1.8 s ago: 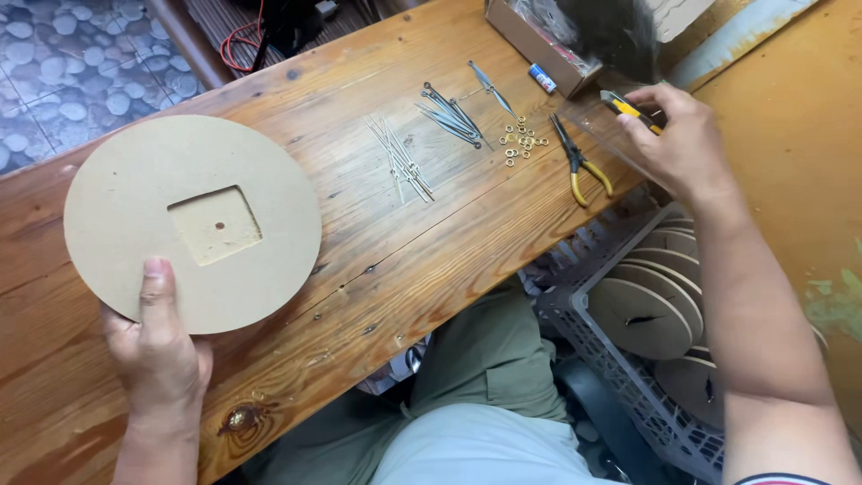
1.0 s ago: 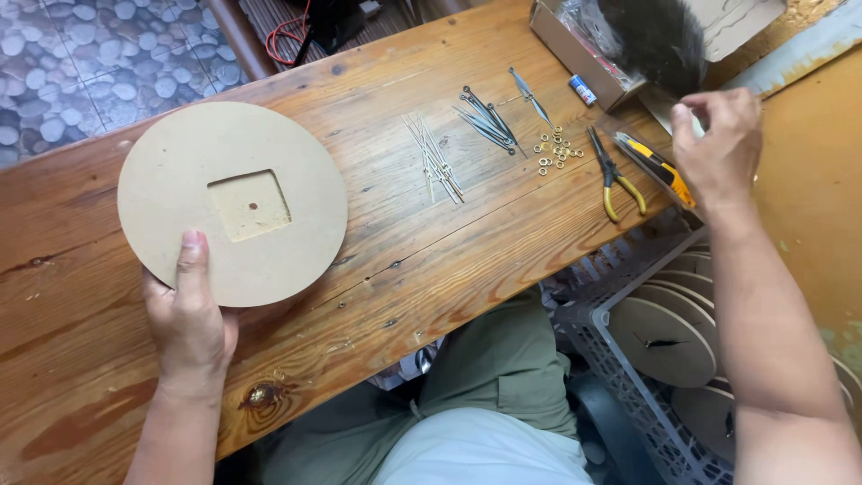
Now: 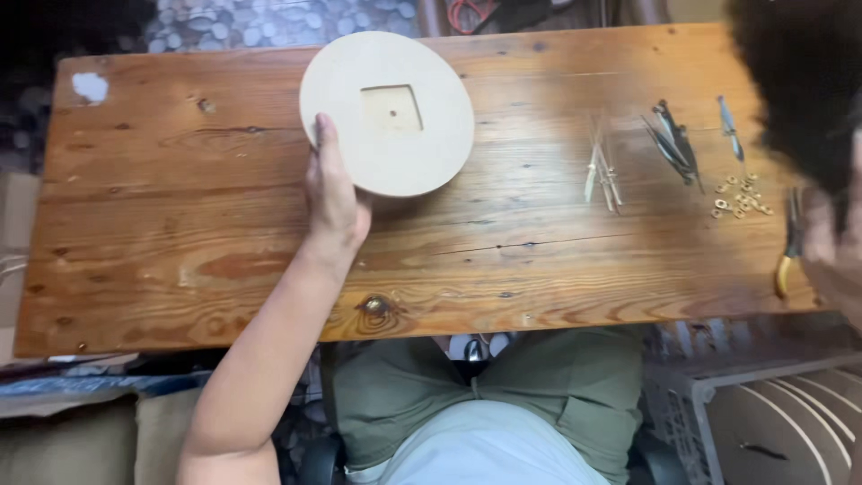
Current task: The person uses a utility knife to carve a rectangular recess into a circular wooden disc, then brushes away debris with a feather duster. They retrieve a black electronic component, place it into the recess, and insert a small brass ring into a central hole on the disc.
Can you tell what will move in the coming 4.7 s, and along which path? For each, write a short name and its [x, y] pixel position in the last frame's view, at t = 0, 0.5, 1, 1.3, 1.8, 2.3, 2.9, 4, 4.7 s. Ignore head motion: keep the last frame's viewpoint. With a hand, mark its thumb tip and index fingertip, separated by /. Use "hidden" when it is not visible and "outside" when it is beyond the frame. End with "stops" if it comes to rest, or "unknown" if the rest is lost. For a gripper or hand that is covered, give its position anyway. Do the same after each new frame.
round wooden disc with square recess: [388, 115] [334, 59] [291, 30] [304, 31] [284, 46] [313, 91] [289, 58] [297, 69] [319, 78]
black and purple feather duster: [716, 98] [462, 97] [444, 104] [459, 47] [423, 136] [402, 125] [500, 83] [441, 137] [507, 124]
left hand: [319, 121]/[334, 106] [276, 60]/[285, 47] [250, 27]/[253, 16] [261, 34]/[273, 27] [226, 6]/[265, 33] [229, 24]/[261, 47] [204, 19]/[218, 57] [268, 27]/[277, 37] [274, 41]/[285, 59]

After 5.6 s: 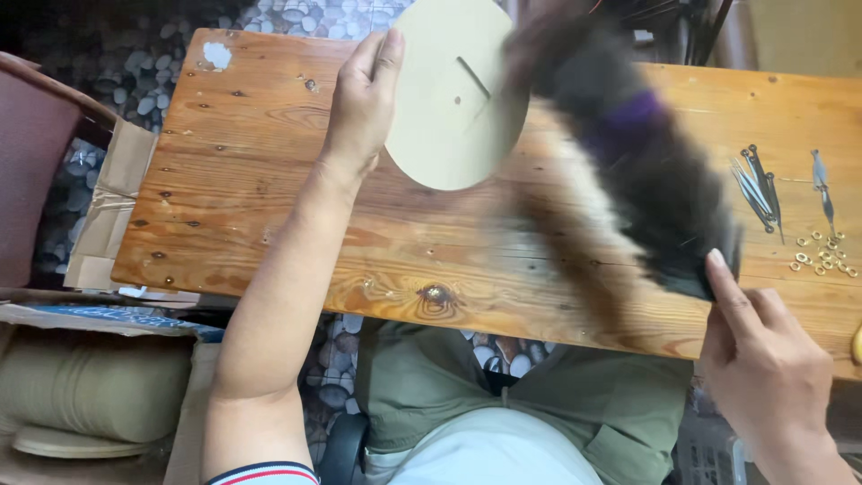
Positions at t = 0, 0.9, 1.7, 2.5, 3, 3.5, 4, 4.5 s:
round wooden disc with square recess: [454, 94] [487, 126] [530, 218] [441, 91] [425, 83] [442, 76] [437, 73] [446, 83]
black and purple feather duster: [633, 145] [708, 117] [640, 87] [528, 129] [551, 162] [625, 137] [545, 177] [567, 139]
left hand: [396, 35]/[401, 67] [387, 98]/[417, 101] [486, 165]/[507, 153] [393, 114]/[383, 88] [383, 111]/[384, 98] [388, 111]/[394, 105] [392, 112]/[397, 105] [387, 111]/[386, 89]
right hand: [724, 301]/[704, 259] [713, 273]/[708, 256] [623, 197]/[657, 217] [640, 265]/[625, 213] [677, 299]/[661, 250] [712, 300]/[698, 248] [682, 319]/[668, 268] [657, 294]/[655, 240]

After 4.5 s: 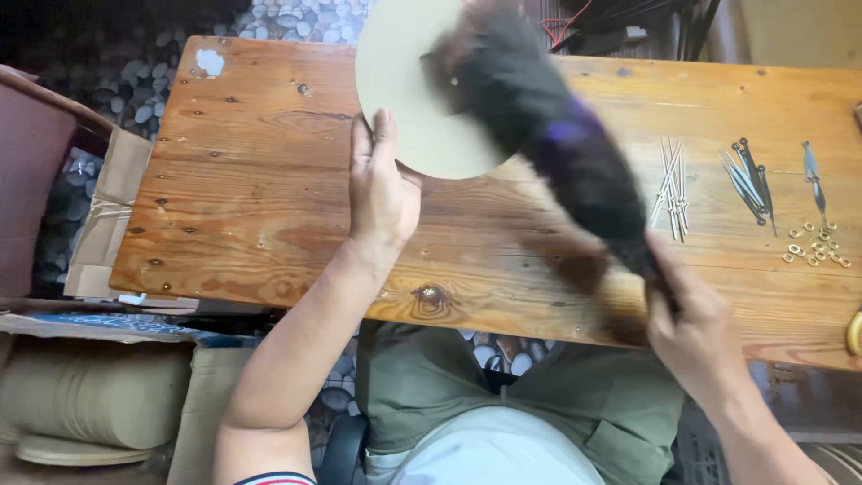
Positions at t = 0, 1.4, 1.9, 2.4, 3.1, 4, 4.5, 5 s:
round wooden disc with square recess: [438, 84] [391, 80] [437, 95] [513, 149] [506, 202] [500, 202] [499, 192] [471, 155]
black and purple feather duster: [559, 137] [575, 73] [539, 116] [714, 98] [549, 226] outside outside hidden
left hand: [379, 112]/[378, 91] [317, 106]/[326, 89] [388, 113]/[382, 99] [457, 178]/[472, 154] [473, 226]/[495, 234] [471, 236]/[501, 231] [470, 223]/[493, 213] [403, 183]/[408, 161]
right hand: [652, 291]/[648, 236] [659, 193]/[638, 146] [638, 250]/[625, 195] [768, 237]/[757, 191] [700, 314]/[672, 266] outside outside [796, 189]/[833, 143]

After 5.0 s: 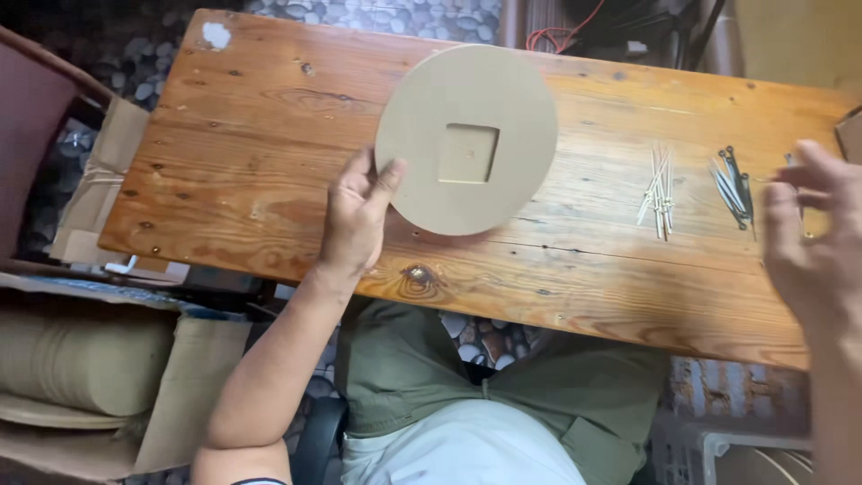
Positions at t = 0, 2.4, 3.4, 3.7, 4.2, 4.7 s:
round wooden disc with square recess: [466, 141] [507, 169] stops
cardboard box of wooden discs: [92, 370] [92, 370] [21, 396] [40, 357] [85, 360] [109, 343]
left hand: [397, 158]/[403, 137] [300, 254]/[309, 263] [71, 239]/[62, 242] [104, 247]/[83, 254] [149, 173]/[162, 171] [168, 178]/[166, 174]
right hand: [773, 189]/[809, 144] [443, 180]/[458, 182] [170, 232]/[162, 236] [110, 152]/[113, 160] [171, 146]/[181, 145] [196, 152]/[201, 148]

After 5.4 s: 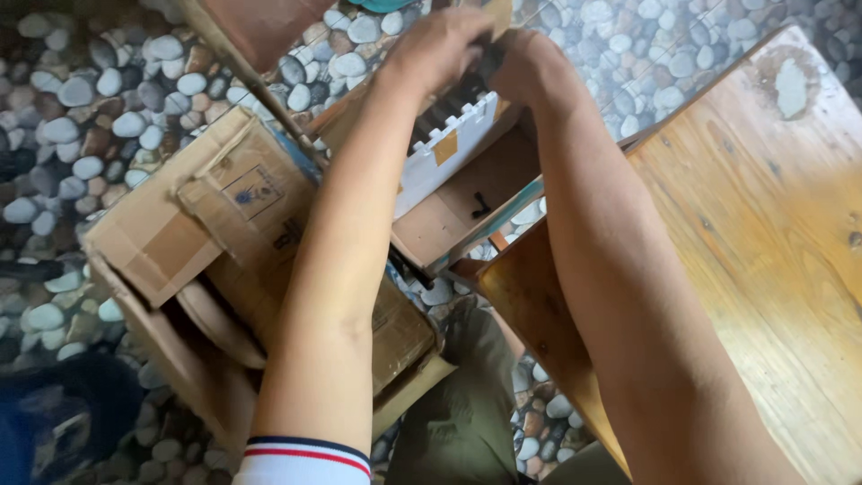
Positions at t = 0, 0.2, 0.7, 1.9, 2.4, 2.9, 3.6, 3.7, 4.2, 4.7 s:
round wooden disc with square recess: outside outside outside [819, 467] [852, 477] outside outside outside outside outside
black square clock movement: [490, 54] [487, 53] [702, 211] outside outside outside outside outside outside outside
left hand: [475, 53]/[479, 42] [478, 50]/[483, 33] [708, 158]/[699, 158] outside/[835, 397] outside outside outside outside outside outside
right hand: [495, 65]/[497, 61] [484, 67]/[489, 66] [755, 199]/[707, 221] outside outside outside outside outside outside outside

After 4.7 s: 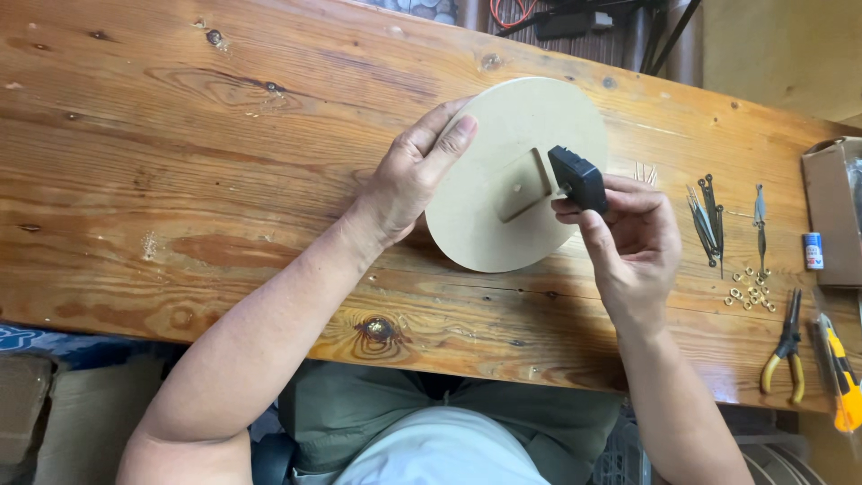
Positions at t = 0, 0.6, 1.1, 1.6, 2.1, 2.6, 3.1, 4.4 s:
round wooden disc with square recess: [516, 176] [522, 179] [525, 177] [545, 182] [553, 183] [542, 172] [552, 170] [564, 180]
black square clock movement: [578, 179] [537, 190] [533, 186] [538, 190] [539, 190] [541, 185] [548, 181] [552, 192]
left hand: [477, 118]/[496, 95] [480, 132]/[489, 107] [468, 125]/[478, 105] [466, 126]/[478, 109] [462, 129]/[473, 112] [458, 159]/[471, 136] [467, 171]/[486, 113] [456, 171]/[487, 127]
right hand: [586, 214]/[604, 198] [528, 223]/[560, 205] [547, 219]/[553, 195] [534, 231]/[579, 166] [533, 228]/[574, 168] [535, 223]/[577, 164] [540, 217]/[582, 168] [534, 225]/[589, 170]

